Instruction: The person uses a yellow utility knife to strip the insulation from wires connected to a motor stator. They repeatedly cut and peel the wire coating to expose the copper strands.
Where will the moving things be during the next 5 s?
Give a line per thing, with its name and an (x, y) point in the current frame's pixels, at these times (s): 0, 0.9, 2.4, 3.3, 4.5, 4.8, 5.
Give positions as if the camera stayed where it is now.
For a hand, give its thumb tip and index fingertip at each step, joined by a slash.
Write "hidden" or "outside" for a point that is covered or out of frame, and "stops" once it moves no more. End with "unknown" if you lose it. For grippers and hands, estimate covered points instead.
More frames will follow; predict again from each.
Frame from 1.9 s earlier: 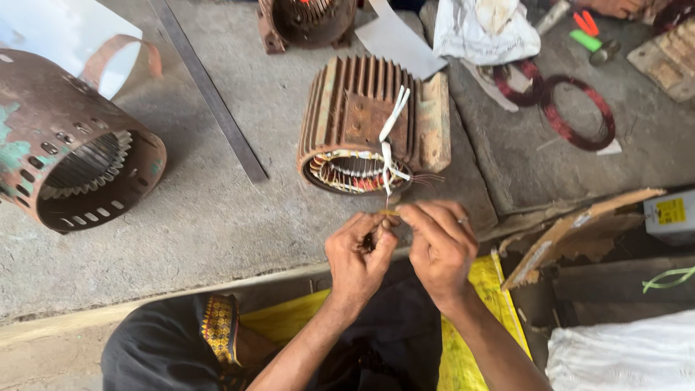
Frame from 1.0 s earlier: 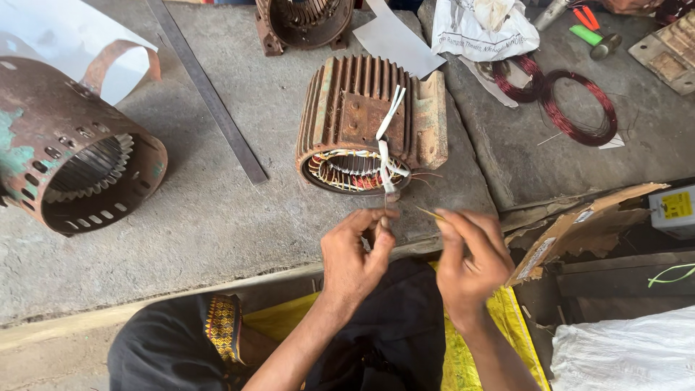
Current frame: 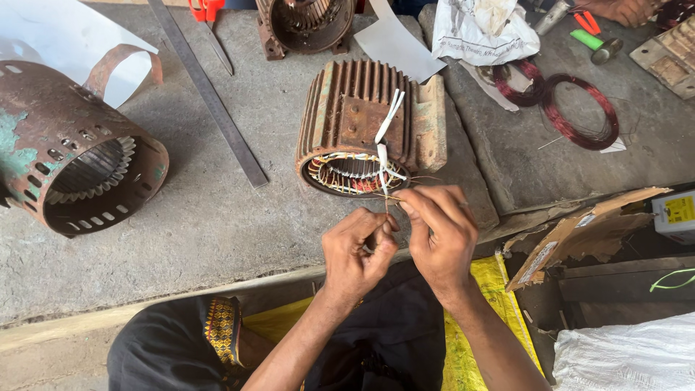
yellow utility knife: (391, 199) (382, 218) (383, 197) (382, 218) (400, 226) (419, 245) (393, 254)
right hand: (409, 203)/(403, 193) (415, 214)/(397, 201) (410, 208)/(401, 194) (408, 214)/(400, 202) (415, 230)/(413, 219) (420, 247)/(420, 234) (393, 257)/(393, 247)

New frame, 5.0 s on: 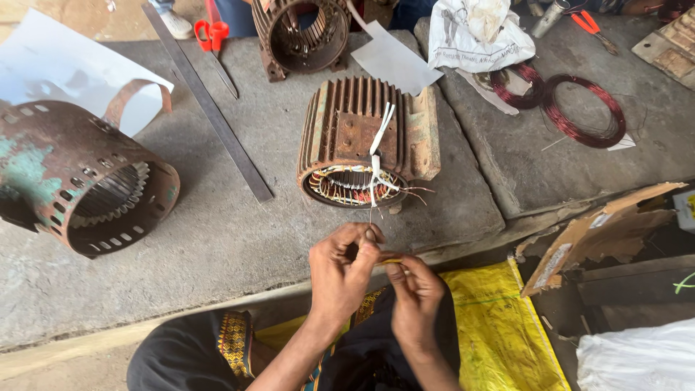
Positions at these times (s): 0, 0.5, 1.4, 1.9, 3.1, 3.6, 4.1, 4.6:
yellow utility knife: (390, 261) (371, 209) (369, 205) (372, 212) (427, 248) (400, 241) (424, 184) (409, 237)
right hand: (389, 263)/(389, 254) (377, 217)/(381, 209) (378, 217)/(380, 211) (376, 224)/(381, 217) (404, 216)/(411, 201) (408, 221)/(388, 199) (385, 191)/(376, 189) (411, 241)/(404, 233)

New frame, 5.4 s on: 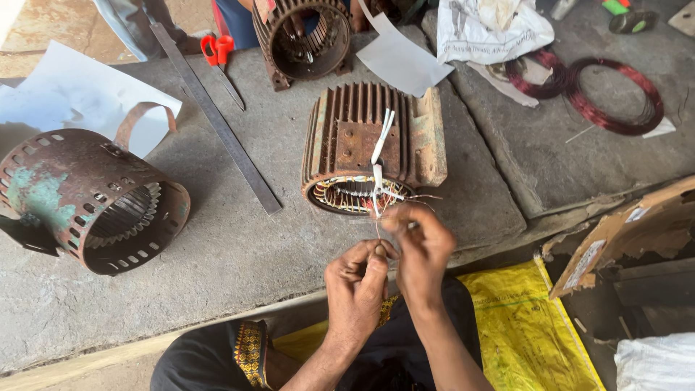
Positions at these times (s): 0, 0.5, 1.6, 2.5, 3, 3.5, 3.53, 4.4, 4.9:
yellow utility knife: (393, 220) (389, 225) (409, 229) (391, 226) (384, 232) (380, 228) (379, 229) (391, 234) (389, 288)
white-sleeved copper lead wire: (377, 224) (376, 221) (382, 219) (379, 216) (379, 217) (375, 217) (376, 217) (367, 219) (362, 213)
left hand: (382, 248)/(395, 256) (379, 250)/(393, 248) (395, 248)/(392, 232) (382, 253)/(384, 232) (383, 250)/(384, 231) (382, 254)/(385, 233) (382, 255)/(385, 235) (375, 251)/(380, 237) (360, 236)/(379, 237)
right hand: (391, 222)/(387, 217) (389, 227)/(387, 220) (403, 240)/(405, 230) (395, 224)/(394, 220) (394, 228)/(394, 221) (396, 226)/(392, 219) (395, 227)/(392, 219) (388, 238)/(389, 231) (399, 287)/(399, 279)

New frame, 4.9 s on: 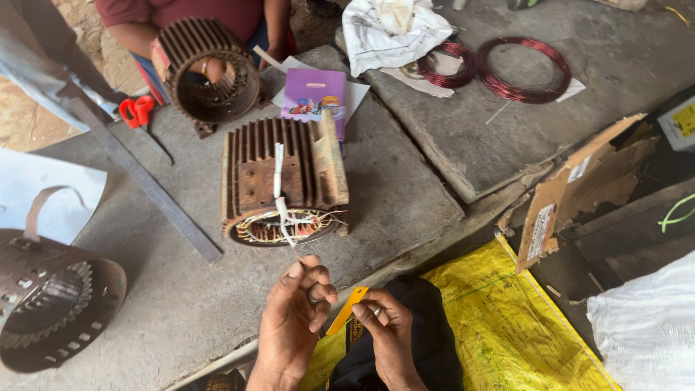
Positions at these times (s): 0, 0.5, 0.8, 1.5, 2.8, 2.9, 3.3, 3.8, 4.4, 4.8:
yellow utility knife: (347, 310) (354, 307) (363, 311) (365, 299) (309, 251) (311, 268) (307, 264) (309, 252) (316, 248) (315, 269)
white-sleeved copper lead wire: (293, 245) (291, 240) (265, 240) (299, 249) stops
left hand: (295, 269)/(317, 264) (303, 266)/(310, 258) (261, 272)/(256, 263) (296, 277)/(311, 265) (298, 280)/(307, 267) (297, 279)/(306, 267) (296, 284)/(302, 270) (297, 284)/(301, 268) (298, 281)/(300, 267) (297, 278)/(297, 265)
right hand: (357, 306)/(356, 298) (363, 304)/(361, 298) (373, 306)/(372, 297) (373, 295)/(373, 283) (324, 250)/(320, 243) (323, 260)/(315, 252) (318, 261)/(316, 255) (315, 251)/(318, 243) (323, 250)/(325, 241) (324, 259)/(319, 251)

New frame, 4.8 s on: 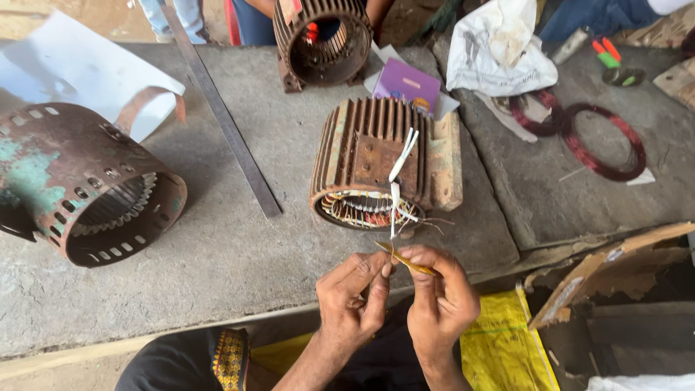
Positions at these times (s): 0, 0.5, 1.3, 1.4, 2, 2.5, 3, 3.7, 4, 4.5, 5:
yellow utility knife: (408, 262) (406, 252) (386, 236) (378, 234) (383, 243) (382, 255) (378, 263) (382, 240) (381, 254) (381, 249) (378, 237)
right hand: (419, 255)/(419, 246) (417, 253)/(418, 245) (412, 238)/(402, 227) (409, 241)/(394, 229) (418, 248)/(398, 237) (409, 252)/(393, 243) (410, 256)/(393, 247) (410, 246)/(400, 235) (414, 256)/(396, 243) (412, 258)/(395, 246) (408, 242)/(397, 233)

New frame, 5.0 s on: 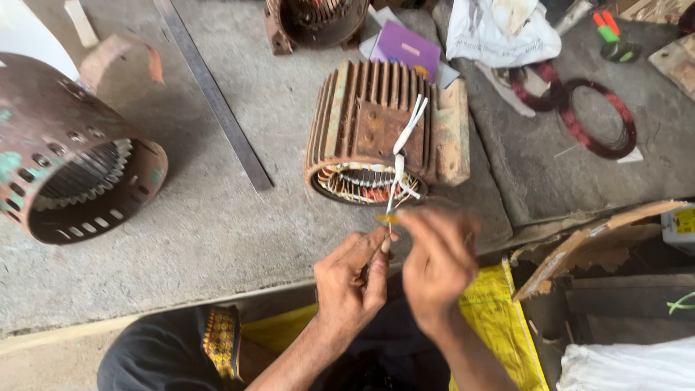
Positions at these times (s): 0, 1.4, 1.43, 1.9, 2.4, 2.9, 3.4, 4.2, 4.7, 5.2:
yellow utility knife: (388, 218) (393, 219) (395, 222) (400, 224) (394, 242) (390, 241) (391, 237) (386, 225) (377, 237) (375, 242)
left hand: (379, 254)/(387, 231) (379, 256)/(387, 235) (380, 255)/(387, 233) (380, 255)/(389, 232) (381, 252)/(386, 232) (378, 250)/(383, 227) (375, 250)/(383, 223) (389, 258)/(388, 234) stops
right hand: (419, 224)/(410, 215) (422, 227)/(410, 216) (422, 229)/(411, 219) (423, 231)/(413, 221) (417, 238)/(409, 230) (414, 235)/(410, 226) (421, 236)/(413, 225) (432, 240)/(407, 219) (425, 234)/(395, 231) (429, 243)/(394, 233)

